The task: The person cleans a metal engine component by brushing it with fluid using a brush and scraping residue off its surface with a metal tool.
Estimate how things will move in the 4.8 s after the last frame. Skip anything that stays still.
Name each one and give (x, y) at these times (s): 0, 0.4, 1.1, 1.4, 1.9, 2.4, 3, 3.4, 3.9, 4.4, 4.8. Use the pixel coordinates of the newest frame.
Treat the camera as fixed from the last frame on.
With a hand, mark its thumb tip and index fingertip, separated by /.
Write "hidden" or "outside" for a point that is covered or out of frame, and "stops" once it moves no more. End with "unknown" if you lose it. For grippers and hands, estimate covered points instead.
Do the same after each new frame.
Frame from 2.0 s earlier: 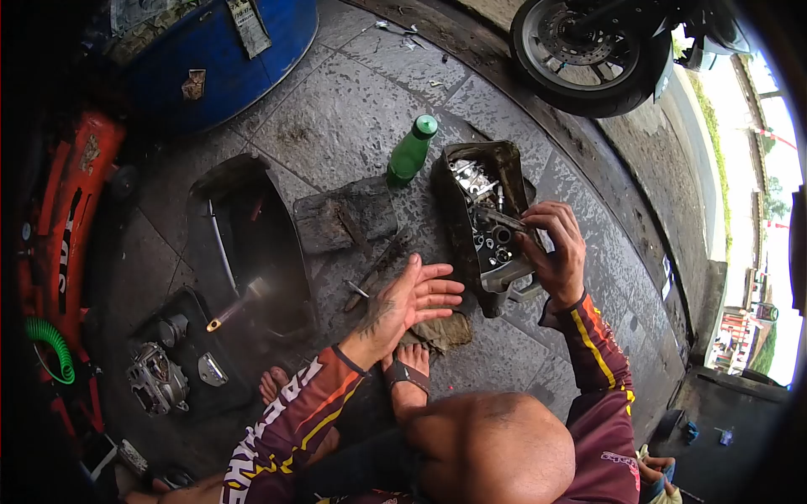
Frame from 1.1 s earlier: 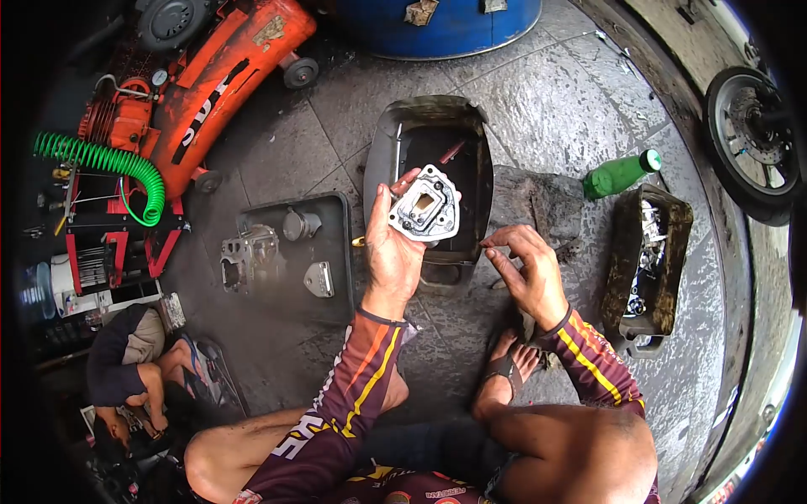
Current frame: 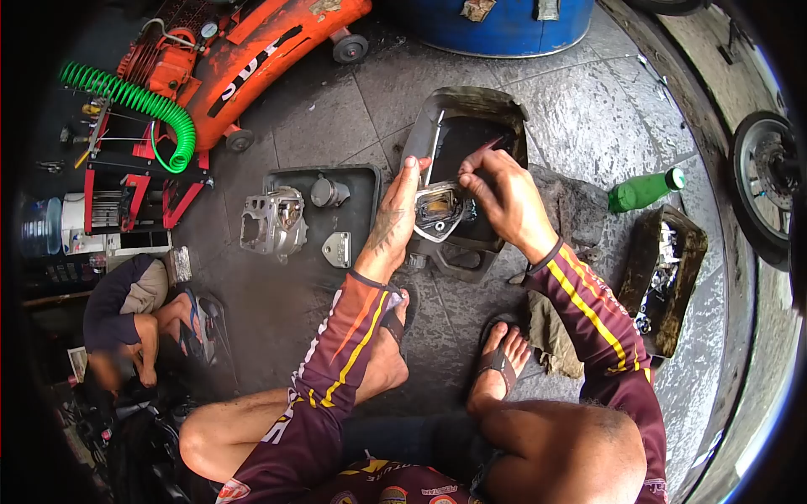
silver metal engine cover: (439, 209) (411, 190) (401, 179) (402, 175) (441, 185) (456, 191) (428, 178) (406, 167) (367, 170) (427, 182) (422, 180)
purple-handled paintbrush: (440, 211) (440, 211) (440, 211) (440, 211) (440, 211) (440, 211) (440, 211) (416, 212) (457, 174) (488, 165) (484, 169)
left hand: (403, 157)/(431, 163) (380, 161)/(418, 163) (366, 161)/(399, 150) (373, 160)/(398, 142) (419, 167)/(434, 144) (442, 186)/(451, 157) (399, 161)/(423, 144) (372, 153)/(398, 141) (319, 158)/(355, 136) (392, 144)/(431, 150) (392, 143)/(429, 151)
right hand: (464, 178)/(470, 173) (498, 164)/(498, 160) (468, 203)/(464, 193) (469, 208)/(466, 199) (466, 177)/(476, 165) (468, 187)/(471, 186) (501, 219)/(497, 212) (438, 211)/(430, 198) (464, 187)/(464, 172) (465, 169)/(465, 163) (474, 170)/(476, 165)

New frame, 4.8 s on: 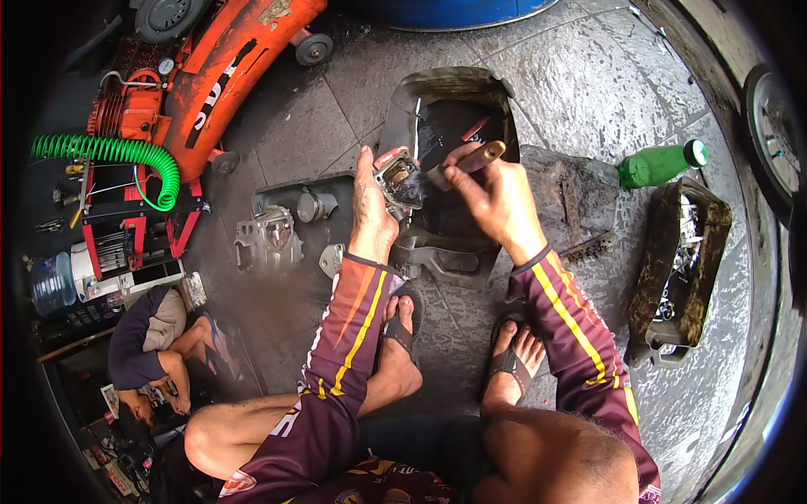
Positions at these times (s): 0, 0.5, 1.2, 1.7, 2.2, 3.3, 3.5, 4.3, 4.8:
silver metal engine cover: (401, 184) (402, 174) (409, 181) (410, 183) (409, 180) (407, 173) (411, 179) (417, 174) (401, 170)
purple-handled paintbrush: (464, 165) (443, 184) (480, 146) (479, 146) (463, 162) (465, 173) (472, 166) (476, 163) (486, 170)
left hand: (361, 149)/(404, 150) (363, 144)/(406, 141) (380, 142)/(419, 149) (374, 145)/(419, 152) (378, 153)/(416, 153) (380, 129)/(410, 148) (382, 134)/(413, 147) (389, 136)/(410, 137) (365, 143)/(401, 140)
right hand: (449, 170)/(452, 164) (453, 197)/(455, 185) (472, 154)/(474, 144) (467, 158)/(472, 149) (461, 176)/(466, 168) (454, 196)/(455, 180) (474, 177)/(468, 169) (472, 180)/(471, 179) (483, 181)/(479, 174)

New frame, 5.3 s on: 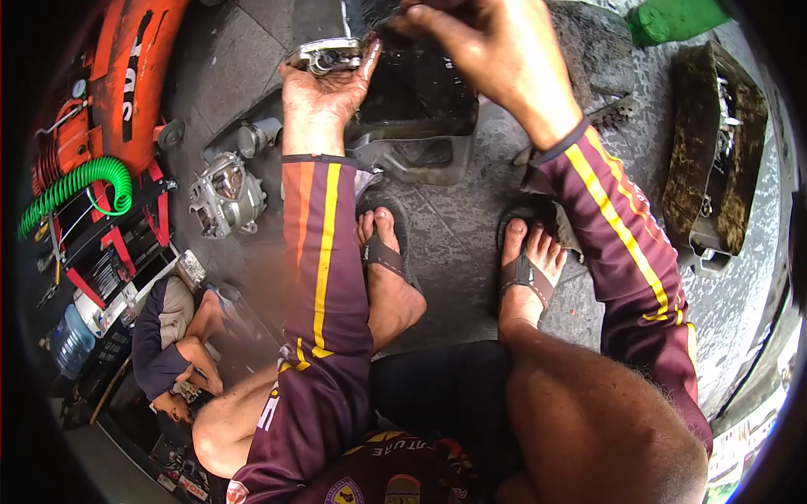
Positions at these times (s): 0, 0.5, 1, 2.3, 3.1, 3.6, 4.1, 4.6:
silver metal engine cover: (329, 55) (331, 35) (336, 38) (354, 79) (339, 75) (340, 65) (367, 65) (375, 61)
purple-handled paintbrush: (416, 15) (401, 32) (399, 49) (380, 25) outside outside outside (429, 6)
left hand: (298, 47)/(338, 29) (272, 52)/(341, 29) (287, 64)/(340, 37) (296, 45)/(354, 25) (291, 47)/(304, 15) (351, 51)/(343, 37) (385, 71)/(367, 32) (384, 72)/(354, 56)
right hand: (439, 3)/outside (398, 39)/(378, 14) (395, 51)/(372, 43) (391, 11)/(391, 12) outside outside outside (419, 11)/outside

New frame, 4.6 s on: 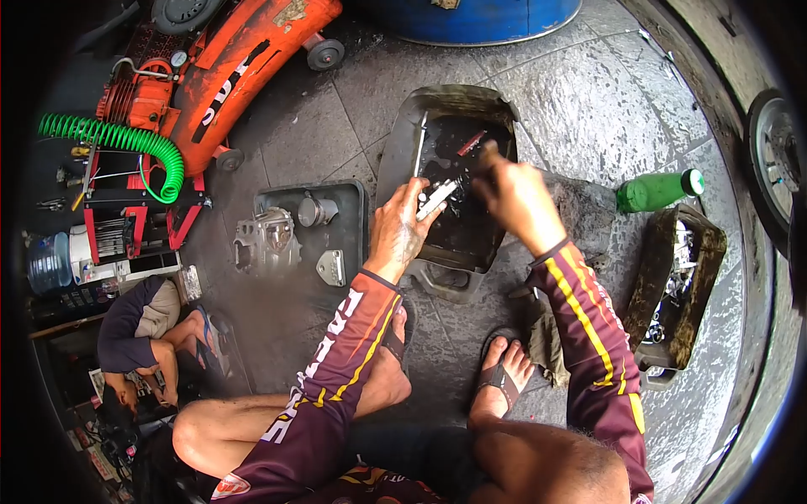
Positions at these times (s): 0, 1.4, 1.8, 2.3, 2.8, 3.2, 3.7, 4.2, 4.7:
silver metal engine cover: (436, 199) (426, 201) (431, 192) (423, 179) (407, 182) (400, 177) (396, 190) (405, 190) (411, 196)
purple-handled paintbrush: (483, 166) (493, 156) (502, 148) (492, 144) (481, 187) (465, 264) stops
left hand: (440, 210)/(423, 190) (423, 206)/(426, 179) (419, 203)/(421, 179) (421, 185)/(408, 172) (402, 190)/(388, 177) (397, 179)/(383, 168) (368, 170)/(382, 166) (374, 171)/(392, 165) (385, 180)/(411, 170)
right hand: (479, 178)/(483, 159) (486, 164)/(490, 157) (497, 153)/(498, 142) (478, 148)/(478, 140) (483, 189)/(480, 181) (478, 231)/(459, 215) (612, 294)/(615, 284) (590, 267)/(591, 264) (544, 303)/(548, 293)

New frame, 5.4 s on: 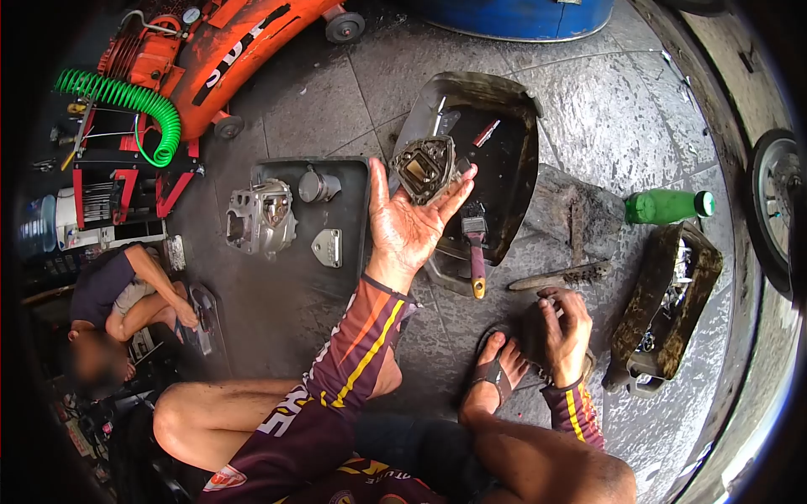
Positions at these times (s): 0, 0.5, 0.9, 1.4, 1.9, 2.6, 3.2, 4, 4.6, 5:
silver metal engine cover: (425, 168) (443, 187) (445, 193) (434, 199) (431, 205) (431, 207) (430, 207) (437, 205) (435, 215) (433, 211)
thin metal scraper: (542, 299) (466, 190) (453, 192) (449, 209) (443, 215) (446, 216) (440, 226) (429, 214) (437, 209) (429, 222)
left hand: (388, 162)/(434, 153) (416, 158)/(440, 155) (421, 158)/(443, 168) (396, 147)/(436, 176) (401, 149)/(437, 183) (403, 153)/(434, 184) (402, 153)/(437, 183) (403, 150)/(430, 191) (417, 157)/(429, 205) (410, 160)/(425, 194)
right hand: (545, 304)/(548, 296) (496, 227)/(481, 195) (485, 234)/(465, 198) (488, 247)/(464, 215) (487, 262)/(461, 220) (489, 262)/(461, 225) (485, 267)/(458, 227) (469, 259)/(445, 220) (472, 263)/(447, 226) (471, 269)/(446, 223)

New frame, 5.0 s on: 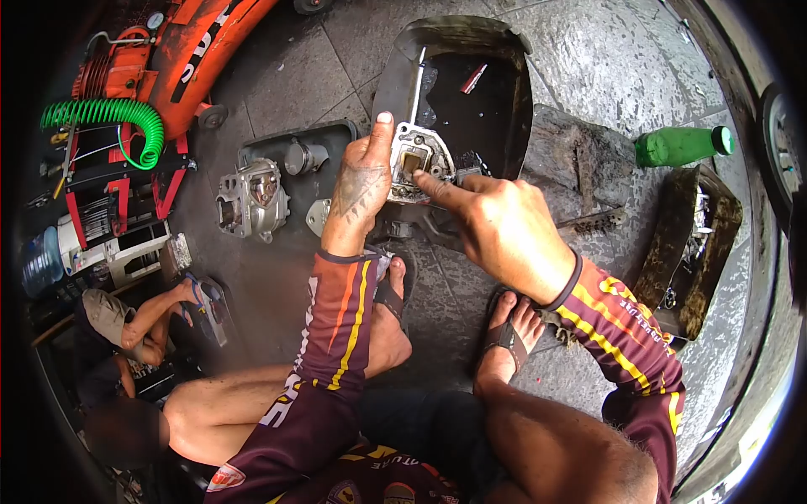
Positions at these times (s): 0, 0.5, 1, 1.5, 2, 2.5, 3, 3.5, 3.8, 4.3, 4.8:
silver metal engine cover: (419, 164) (418, 159) (400, 145) (422, 143) (422, 149) (419, 150) (424, 152) (426, 146) (420, 144) (395, 127) (389, 119)
thin metal scraper: (411, 174) (418, 154) (419, 163) (437, 120) (432, 126) (454, 114) (430, 121) (450, 115) (446, 127) (436, 161) (422, 159)
left hand: (385, 111)/(409, 146) (366, 103)/(423, 124) (334, 115)/(396, 120) (428, 150)/(431, 129) (427, 158)/(429, 138) (427, 160)/(426, 138) (428, 161)/(432, 138) (429, 152)/(432, 130) (425, 152)/(429, 129) (401, 126)/(406, 106) (400, 118)/(392, 97)
right hand: (465, 222)/(430, 172) (469, 202)/(433, 155) (458, 213)/(429, 173) (474, 158)/(449, 126) (483, 166)/(451, 129) (498, 154)/(471, 118) (481, 164)/(450, 125) (498, 162)/(468, 122) (494, 170)/(464, 131) (483, 198)/(455, 159) (462, 204)/(440, 167)

